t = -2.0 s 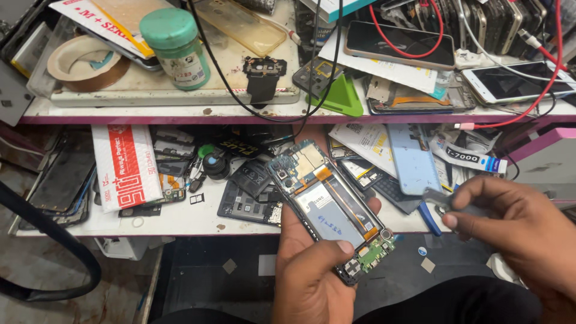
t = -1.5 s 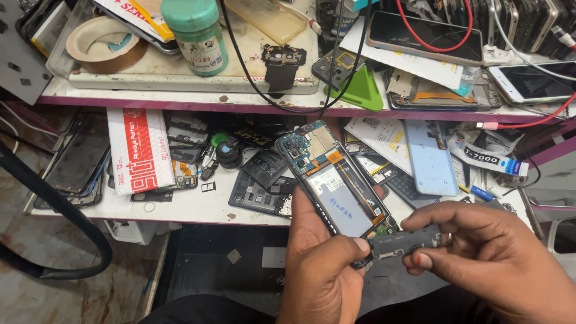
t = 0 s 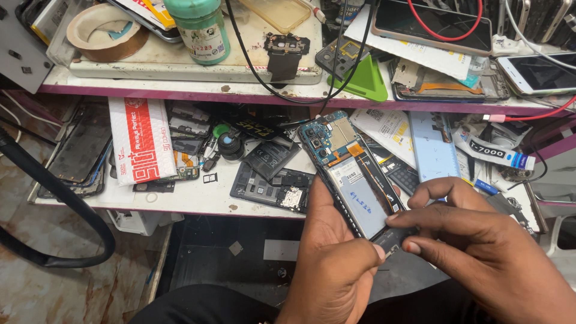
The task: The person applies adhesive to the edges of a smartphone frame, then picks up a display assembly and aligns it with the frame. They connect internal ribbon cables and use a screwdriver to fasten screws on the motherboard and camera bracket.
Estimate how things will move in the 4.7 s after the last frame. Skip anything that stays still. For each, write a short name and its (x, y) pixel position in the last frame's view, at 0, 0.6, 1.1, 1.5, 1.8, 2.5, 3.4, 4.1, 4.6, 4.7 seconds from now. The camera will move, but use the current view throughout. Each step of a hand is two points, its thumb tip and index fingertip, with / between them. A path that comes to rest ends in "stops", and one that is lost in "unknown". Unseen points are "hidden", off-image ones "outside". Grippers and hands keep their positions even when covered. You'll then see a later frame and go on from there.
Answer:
opened smartphone with exposed battery: (356, 184) (366, 179) (374, 175) (366, 171) (362, 173) (337, 177) (314, 174) (324, 186) (370, 238) (380, 245)
small black loudspeaker cover: (394, 239) (400, 240) (406, 245) (404, 239) (405, 236) (389, 224) (367, 211) (374, 228) (399, 286) hidden
black motherboard cover with camera cutouts: hidden hidden hidden hidden hidden (481, 213) (481, 213) (474, 210) (482, 207) (462, 217)
left hand: (373, 258)/(354, 153) (382, 256)/(352, 146) (385, 260)/(361, 149) (389, 248)/(359, 147) (385, 245)/(357, 150) (372, 233)/(327, 142) (351, 227)/(307, 149) (357, 221)/(315, 156) (328, 187)/(355, 188) (338, 191)/(367, 200)
right hand: (412, 251)/(400, 229) (423, 226)/(414, 206) (432, 226)/(429, 225) (429, 227)/(418, 219) (432, 222)/(419, 219) (423, 273)/(419, 228) (463, 252)/(471, 215) (482, 237)/(479, 206) (516, 207)/(515, 189) (497, 214)/(489, 197)

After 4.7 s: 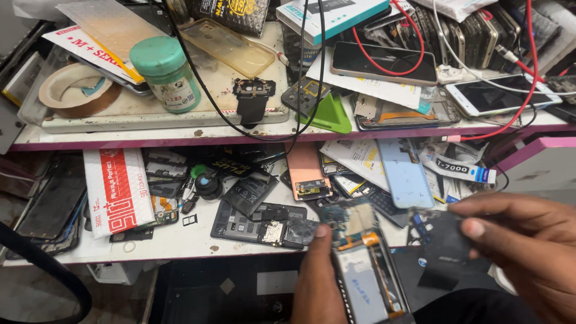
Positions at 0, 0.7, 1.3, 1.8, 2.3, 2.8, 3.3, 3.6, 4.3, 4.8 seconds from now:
opened smartphone with exposed battery: (364, 272) (391, 292) (391, 293) (395, 295) (417, 316) (391, 291) (388, 295) (378, 289) (401, 279) (401, 295)
black motherboard cover with camera cutouts: (439, 235) (389, 244) (389, 247) (393, 249) (418, 279) (386, 243) (377, 244) (363, 242) (404, 268) (388, 248)
left hand: (318, 221)/(348, 225) (359, 247)/(382, 247) (364, 248)/(392, 253) (367, 249)/(390, 250) (392, 264)/(401, 282) (357, 241)/(382, 255) (387, 258)/(391, 244) (380, 261)/(381, 237) (408, 283)/(394, 256) (368, 249)/(384, 247)
right hand: (472, 228)/(463, 211) (417, 238)/(408, 225) (420, 226)/(407, 230) (421, 229)/(408, 232) (398, 243)/(403, 253) (419, 230)/(414, 242) (412, 235)/(409, 245) (401, 263)/(389, 250) (444, 253)/(416, 255) (411, 228)/(400, 236)

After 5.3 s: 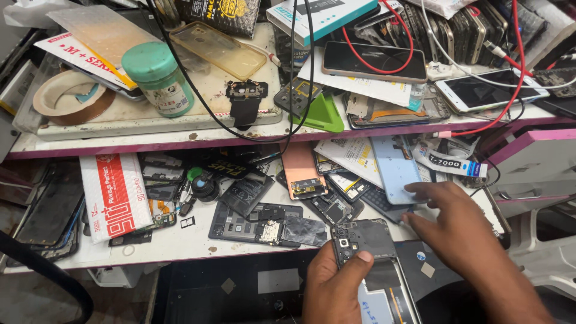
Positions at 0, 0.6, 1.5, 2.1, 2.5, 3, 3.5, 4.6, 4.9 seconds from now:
opened smartphone with exposed battery: (376, 283) (375, 275) (369, 264) (371, 262) (379, 264) (376, 277) (389, 275) (401, 281) (403, 280)
black motherboard cover with camera cutouts: (363, 241) (359, 236) (353, 231) (356, 230) (365, 234) (359, 233) (371, 230) (385, 235) (386, 235)
light blue phone back panel: (398, 169) (417, 157) (384, 164) (374, 166) stops
silver precision screwdriver with red cap: hidden hidden hidden hidden hidden outside (562, 232) (493, 221) (491, 221)
left hand: (366, 257)/(373, 234) (363, 252)/(366, 227) (355, 246)/(357, 224) (359, 244)/(358, 221) (367, 250)/(367, 226) (362, 248)/(362, 225) (376, 240)/(380, 219) (389, 251)/(393, 227) (390, 250)/(394, 226)
right hand: (406, 215)/(407, 190) (439, 180)/(442, 173) (421, 194)/(418, 184) (417, 168)/(422, 158) (420, 159)/(431, 150) (558, 222)/(558, 222) (528, 215)/(520, 207) (480, 213)/(487, 205) (481, 211)/(485, 205)

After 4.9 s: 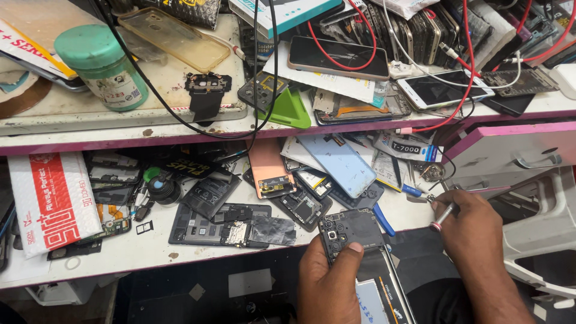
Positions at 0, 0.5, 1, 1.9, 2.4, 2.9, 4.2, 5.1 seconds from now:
black motherboard cover with camera cutouts: (351, 231) (351, 232) (351, 230) (345, 228) (345, 229) (340, 229) stops
silver precision screwdriver with red cap: (445, 213) (445, 211) (425, 220) (444, 223) (430, 224) (430, 221) (484, 170) (474, 166)
left hand: (355, 247)/(358, 222) (356, 247)/(358, 225) (356, 247)/(361, 226) (351, 244)/(353, 225) (349, 243)/(353, 227) (346, 241)/(339, 215) (351, 246)/(333, 216) (350, 247)/(335, 219)
right hand: (436, 205)/(440, 199) (437, 202)/(443, 198) (420, 215)/(418, 204) (417, 208)/(410, 214) (415, 212)/(405, 215) (414, 209)/(406, 214) (469, 173)/(509, 154) (461, 169)/(500, 145)

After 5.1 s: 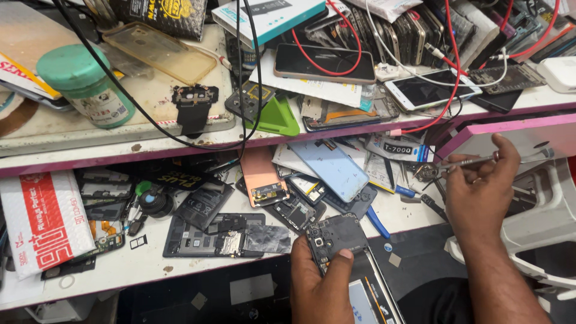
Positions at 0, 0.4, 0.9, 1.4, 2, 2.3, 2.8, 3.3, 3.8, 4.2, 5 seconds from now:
opened smartphone with exposed battery: (354, 279) (353, 278) (353, 277) (352, 276) (352, 274) (352, 274) (353, 275) (298, 256) (289, 249) (293, 251) (306, 255)
small black loudspeaker cover: hidden hidden hidden hidden hidden hidden hidden (330, 308) (326, 306) (334, 308) (343, 311)
black motherboard cover with camera cutouts: (336, 238) (335, 236) (335, 235) (333, 235) (332, 235) (329, 236) (329, 233) (266, 208) (252, 199) (254, 200) (266, 202)
silver precision screwdriver with red cap: (468, 163) (483, 160) (480, 170) (481, 174) (411, 192) (414, 191) (428, 197) (406, 193) (450, 190) (477, 189) (451, 196)
left hand: (346, 251)/(331, 224) (345, 249)/(332, 225) (346, 249)/(331, 224) (342, 246)/(326, 221) (345, 249)/(302, 218) (350, 257)/(309, 211) (360, 255)/(351, 234) (301, 229)/(291, 211) (291, 221)/(282, 201) (296, 223)/(292, 203) (306, 225)/(301, 204)
right hand: (455, 166)/(492, 141) (471, 167)/(516, 145) (470, 169)/(506, 155) (467, 174)/(505, 157) (407, 197)/(428, 166) (411, 195)/(433, 163) (414, 209)/(452, 166) (403, 201)/(419, 150) (474, 193)/(480, 170) (454, 199)/(450, 189) (436, 209)/(440, 203)

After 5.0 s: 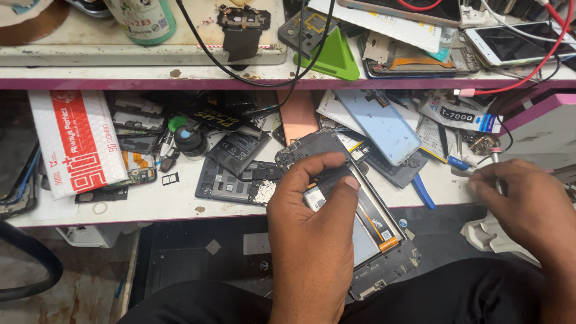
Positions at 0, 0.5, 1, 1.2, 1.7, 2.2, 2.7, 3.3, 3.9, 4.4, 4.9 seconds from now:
opened smartphone with exposed battery: (349, 212) (357, 219) (393, 237) (399, 241) (393, 236) (425, 252) (433, 249) (433, 252) (435, 251) (425, 236) (397, 219)
small black loudspeaker cover: (385, 273) (391, 278) (417, 292) (427, 295) (420, 294) hidden hidden hidden hidden hidden hidden
black motherboard cover with camera cutouts: (311, 151) (321, 155) (365, 180) (374, 186) (365, 181) (406, 199) (412, 195) (410, 196) (413, 197) (411, 201) (382, 189)
silver precision screwdriver with red cap: (498, 176) (483, 182) (501, 155) (445, 178) (428, 184) (434, 181) (436, 188) (431, 193) (431, 191) (505, 162) (437, 129)
left hand: (354, 180)/(348, 159) (365, 190)/(359, 170) (406, 207)/(402, 204) (421, 214)/(418, 213) (405, 216)/(404, 220) (460, 290)/(454, 275) (467, 302)/(460, 286) (465, 300)/(452, 286) (473, 295)/(453, 281) (437, 273)/(427, 264) (407, 251)/(400, 249)
right hand: (477, 188)/(483, 182) (465, 193)/(468, 191) (481, 176)/(483, 171) (424, 215)/(426, 209) (419, 225)/(414, 218) (426, 219)/(419, 210) (431, 230)/(419, 219) (429, 234)/(415, 221) (427, 232)/(416, 219) (515, 161)/(510, 135) (430, 147)/(431, 125)

